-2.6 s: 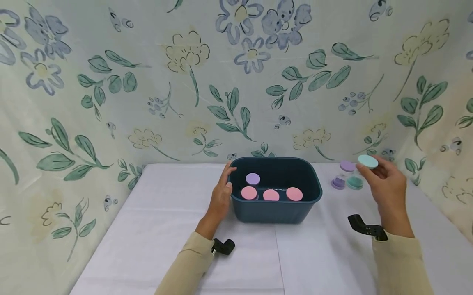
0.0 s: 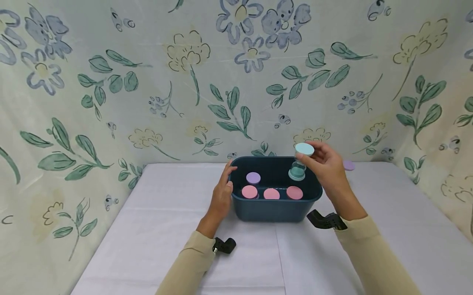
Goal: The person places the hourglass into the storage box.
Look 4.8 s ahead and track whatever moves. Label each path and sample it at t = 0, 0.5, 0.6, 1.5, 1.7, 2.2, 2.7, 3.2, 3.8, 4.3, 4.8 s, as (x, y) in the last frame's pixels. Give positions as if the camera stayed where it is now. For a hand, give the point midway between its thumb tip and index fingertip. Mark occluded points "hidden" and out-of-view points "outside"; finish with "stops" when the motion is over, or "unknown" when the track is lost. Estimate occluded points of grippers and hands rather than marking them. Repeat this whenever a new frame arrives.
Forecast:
teal hourglass: (300, 161) (289, 164) (287, 164) (275, 168) (275, 169) (276, 171) (276, 172) (274, 173) (274, 175) stops
right hand: (306, 149) (294, 151) (292, 151) (280, 157) (279, 159) (278, 160) (278, 162) (277, 166) (277, 170) (278, 172) (277, 175)

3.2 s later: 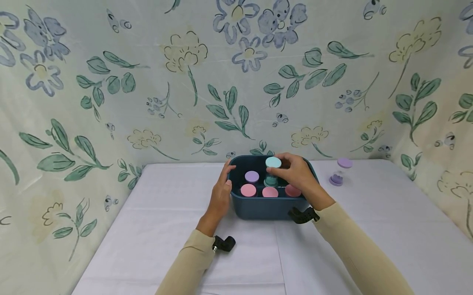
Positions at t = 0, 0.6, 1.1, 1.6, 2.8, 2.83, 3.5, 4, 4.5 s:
right hand: (275, 165) (276, 168) (276, 171) (275, 174) (275, 178) (275, 178) (275, 172) (277, 165) (279, 160)

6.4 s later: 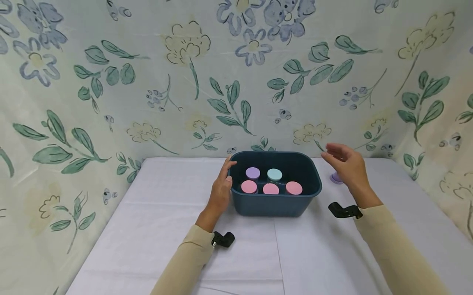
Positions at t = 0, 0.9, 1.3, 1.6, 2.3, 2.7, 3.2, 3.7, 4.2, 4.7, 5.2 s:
purple hourglass: (338, 175) (338, 175) (338, 175) (338, 175) (342, 171) (341, 171) (341, 171) (338, 169) (336, 163) (333, 158) (330, 152)
right hand: (332, 149) (348, 148) (355, 149) (356, 152) (351, 160) (350, 162) (350, 162) (347, 160) (346, 153) (343, 146) (341, 139)

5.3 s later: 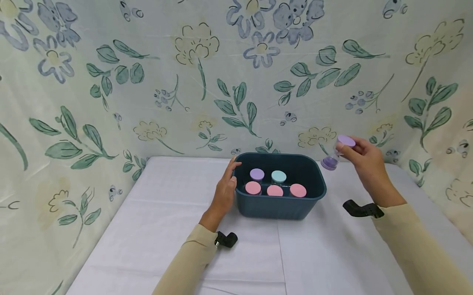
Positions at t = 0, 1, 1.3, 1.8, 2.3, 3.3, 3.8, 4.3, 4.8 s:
purple hourglass: (337, 152) (328, 151) (324, 153) (315, 157) (308, 163) (306, 169) (303, 172) (301, 174) (301, 176)
right hand: (346, 141) (337, 139) (332, 141) (324, 147) (315, 152) (311, 160) (308, 163) (307, 167) (307, 171)

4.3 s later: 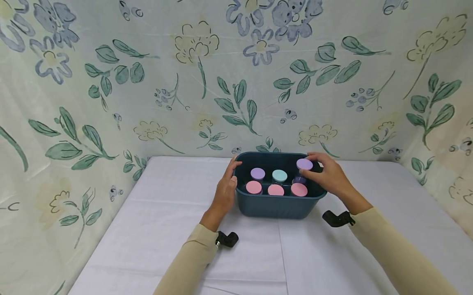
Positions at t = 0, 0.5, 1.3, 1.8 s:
right hand: (308, 165) (307, 170) (306, 175) (306, 176)

